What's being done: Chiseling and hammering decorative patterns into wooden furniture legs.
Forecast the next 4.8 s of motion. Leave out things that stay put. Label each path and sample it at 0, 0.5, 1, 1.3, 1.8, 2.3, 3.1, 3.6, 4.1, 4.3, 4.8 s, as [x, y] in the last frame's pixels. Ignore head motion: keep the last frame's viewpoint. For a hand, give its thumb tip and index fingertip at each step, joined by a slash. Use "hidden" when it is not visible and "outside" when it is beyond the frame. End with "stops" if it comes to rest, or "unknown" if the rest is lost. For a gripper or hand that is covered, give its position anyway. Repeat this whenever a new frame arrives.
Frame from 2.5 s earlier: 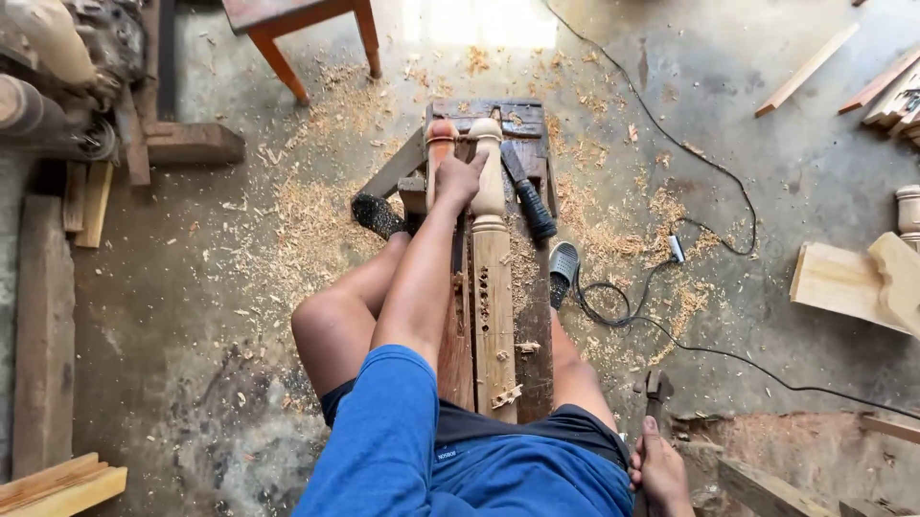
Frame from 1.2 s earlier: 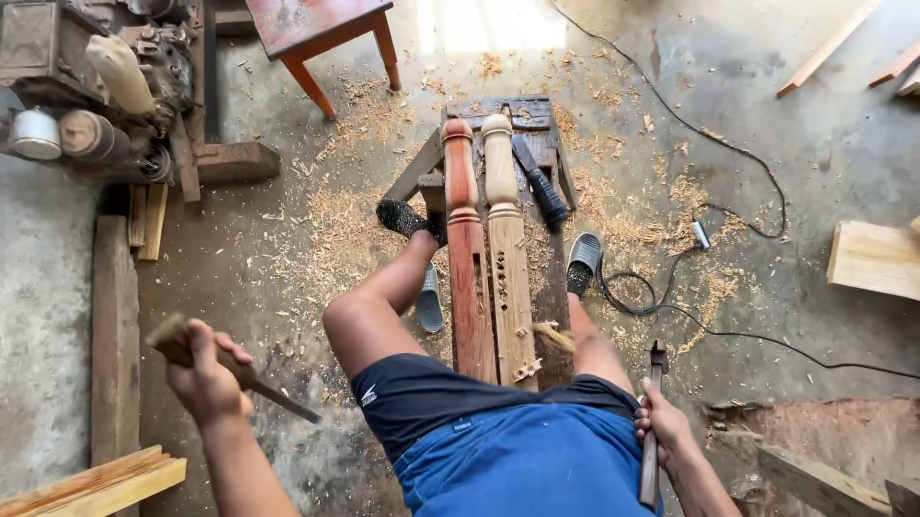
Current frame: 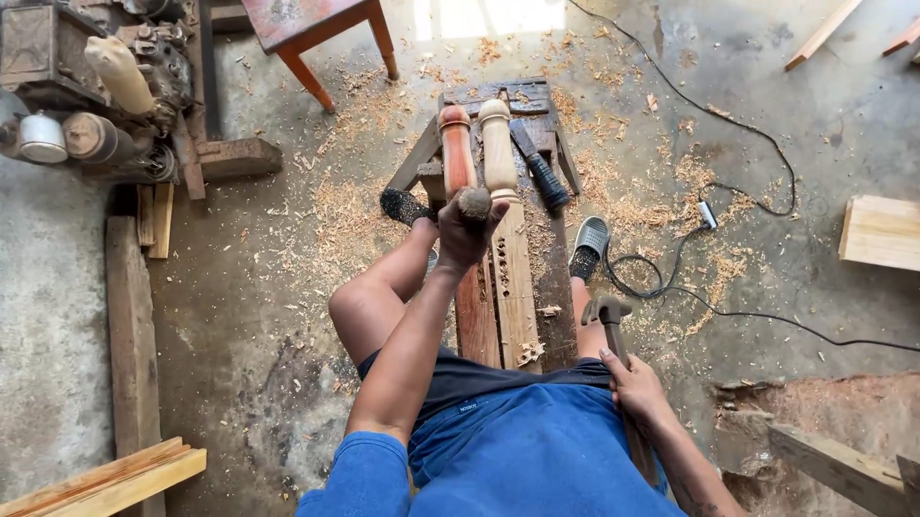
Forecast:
claw hammer: [620, 359] [603, 345] [596, 332] [594, 331] [582, 323] [529, 257] [642, 312] [636, 327] [617, 299] [558, 273] [572, 255]
chisel with brown wooden handle: [473, 215] [479, 189] [494, 171] [506, 163] [479, 230] [478, 236] [468, 151] [466, 194] [470, 235] [473, 232] [476, 239]
left hand: [506, 205]/[488, 202] [511, 181]/[493, 175] [523, 167]/[507, 162] [533, 159]/[518, 155] [507, 211]/[482, 202] [502, 231]/[492, 217] [488, 127]/[483, 139] [492, 174]/[480, 186] [494, 214]/[476, 211] [494, 214]/[479, 213] [499, 205]/[487, 209]
right hand: [605, 351]/[613, 376] [584, 338]/[585, 345] [578, 327]/[584, 340] [576, 326]/[580, 333] [566, 328]/[577, 351] [525, 273]/[543, 257] [644, 312]/[630, 335] [632, 328]/[623, 349] [607, 314]/[602, 325] [534, 293]/[546, 285] [556, 272]/[567, 265]

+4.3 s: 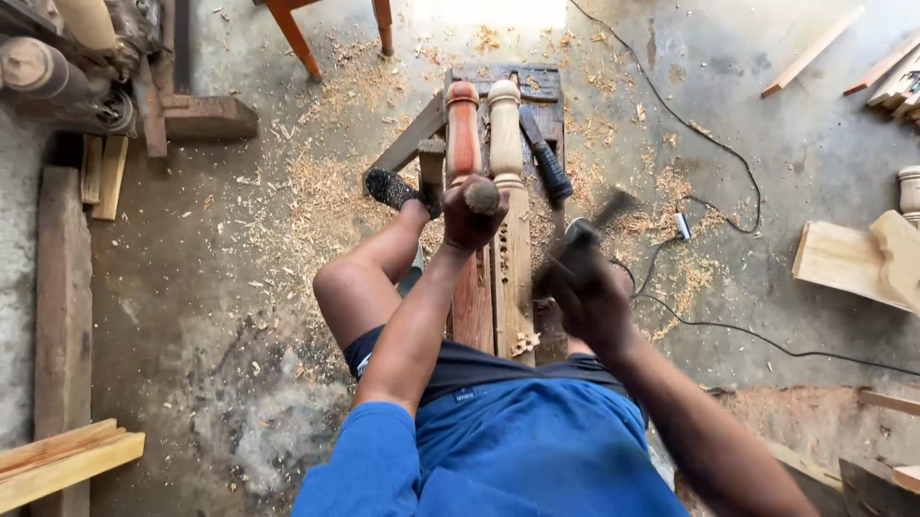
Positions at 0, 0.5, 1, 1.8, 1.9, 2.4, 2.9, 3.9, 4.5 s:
claw hammer: [579, 261] [596, 243] [632, 304] [593, 296] [588, 286] [590, 113] [554, 142] [564, 105] [560, 88]
chisel with brown wooden handle: [480, 204] [485, 213] [461, 166] [451, 119] [459, 120] [485, 118] [481, 125] [479, 119] [474, 122]
left hand: [506, 187]/[489, 184] [515, 179]/[500, 181] [469, 101]/[466, 111] [469, 117]/[443, 101] [486, 130]/[453, 109] [504, 113]/[493, 112] [497, 124]/[488, 129] [509, 112]/[495, 108] [504, 113]/[492, 116]
right hand: [552, 280]/[564, 272] [577, 261]/[586, 254] [621, 311]/[614, 327] [586, 294]/[586, 318] [584, 283]/[585, 307] [580, 136]/[591, 168] [517, 57]/[536, 93] [530, 79]/[546, 107] [523, 64]/[536, 98]

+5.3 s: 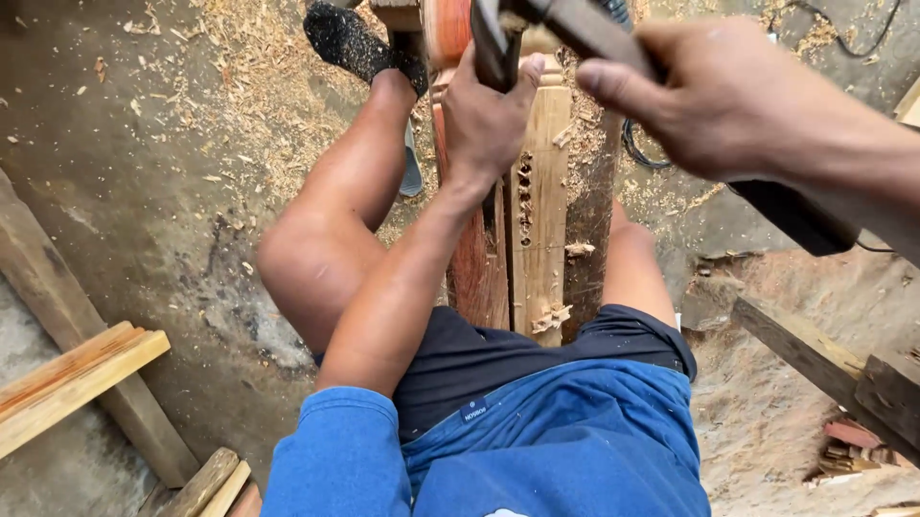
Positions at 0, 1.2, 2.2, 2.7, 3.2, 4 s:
claw hammer: [640, 72] [727, 145] [744, 331] [704, 382] [821, 432] [665, 366]
chisel with brown wooden handle: [496, 60] [512, 64] [501, 265] [514, 219] [503, 185] [508, 284]
left hand: [538, 61]/[522, 72] [555, 67]/[530, 76] [574, 262]/[514, 222] [582, 213]/[544, 224] [562, 179]/[540, 187] [562, 261]/[534, 241]
right hand: [583, 83]/[637, 98] [628, 133]/[676, 132] [736, 306]/[721, 334] [704, 356]/[682, 377] [741, 492]/[736, 423] [645, 358]/[633, 351]

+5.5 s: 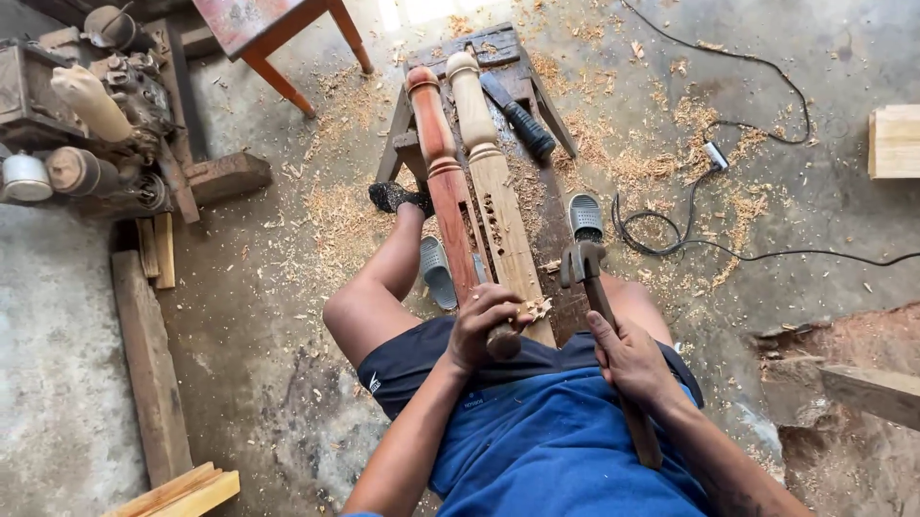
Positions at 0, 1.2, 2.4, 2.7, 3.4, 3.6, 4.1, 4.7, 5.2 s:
claw hammer: [607, 330] [565, 366] [551, 335] [567, 335] [571, 341] [579, 390] [553, 338] [566, 385] [662, 315]
chisel with brown wooden handle: [493, 312] [493, 304] [489, 292] [478, 216] [494, 312] [494, 311] [491, 303] [432, 162] [568, 241]
left hand: [530, 321]/[518, 311] [525, 329]/[525, 317] [508, 306]/[509, 298] [478, 206]/[485, 207] [516, 340]/[519, 328] [523, 340]/[523, 322] [510, 332]/[522, 323] [453, 142]/[441, 143] [576, 246]/[582, 245]
right hand: [594, 317]/[597, 348] [571, 390]/[574, 374] [568, 350]/[569, 339] [558, 359]/[574, 341] [583, 338]/[583, 330] [584, 373]/[586, 361] [560, 356]/[573, 339] [568, 399]/[577, 378] [652, 328]/[670, 336]

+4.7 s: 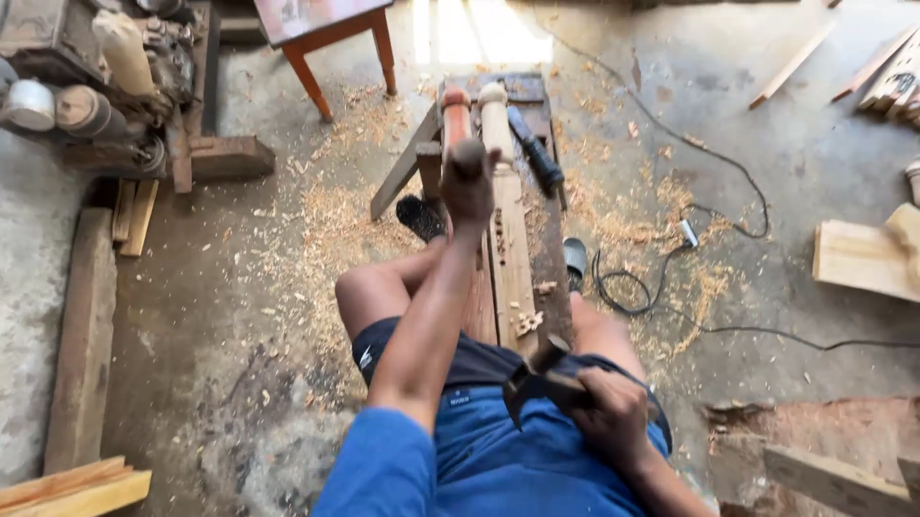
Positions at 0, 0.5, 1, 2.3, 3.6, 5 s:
claw hammer: [563, 389] [653, 349] [629, 353] [658, 312] [565, 254] [714, 223]
chisel with brown wooden handle: [467, 167] [574, 267] hidden hidden hidden hidden
wide chisel with black wrapped handle: [535, 151] [535, 151] [579, 145] [513, 210] [516, 240] [534, 206]
left hand: [490, 152]/[479, 152] [581, 273]/[587, 272] [583, 222]/[597, 212] [543, 210]/[523, 201] [543, 255]/[527, 223] [552, 224]/[539, 195]
right hand: [564, 403]/[575, 384] [642, 360]/[658, 371] [625, 359]/[640, 357] [644, 333]/[656, 333] [574, 268]/[586, 268] [658, 212]/[652, 232]

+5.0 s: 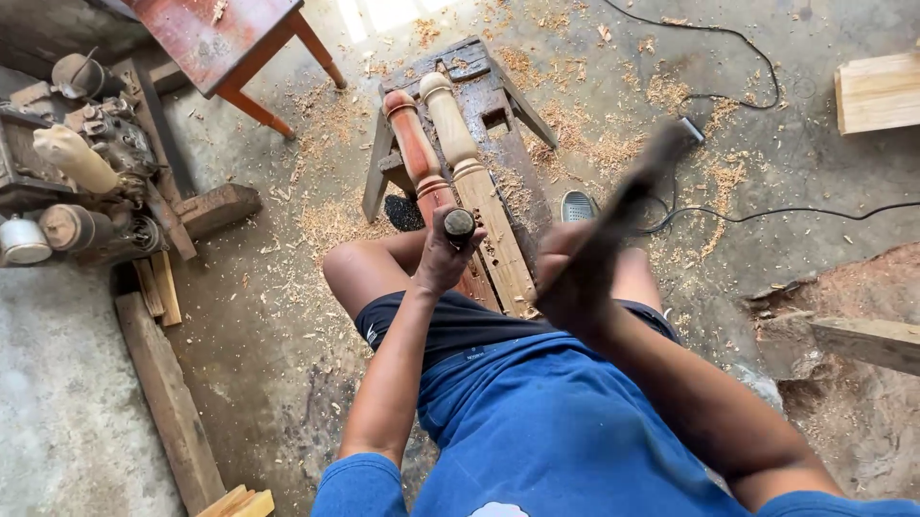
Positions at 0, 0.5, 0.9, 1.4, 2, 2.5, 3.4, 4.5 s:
claw hammer: [604, 237] [565, 273] [568, 263] [488, 214] [631, 309] [579, 297] [495, 256] [489, 273]
wide chisel with black wrapped handle: [457, 233] [440, 187] [443, 207] [440, 213] [414, 219] [435, 254] [452, 246] [447, 267]
left hand: [484, 234]/[462, 211] [467, 189]/[444, 172] [470, 206]/[446, 184] [470, 213]/[452, 187] [425, 218]/[409, 196] [463, 244]/[448, 238] [476, 238]/[462, 231] [471, 254]/[457, 250]
right hand: [548, 246]/[554, 255] [548, 279]/[557, 280] [553, 266]/[554, 270] [491, 238]/[511, 238] [615, 293]/[621, 318] [564, 288]/[572, 308] [476, 289]/[492, 261] [482, 315]/[497, 295]

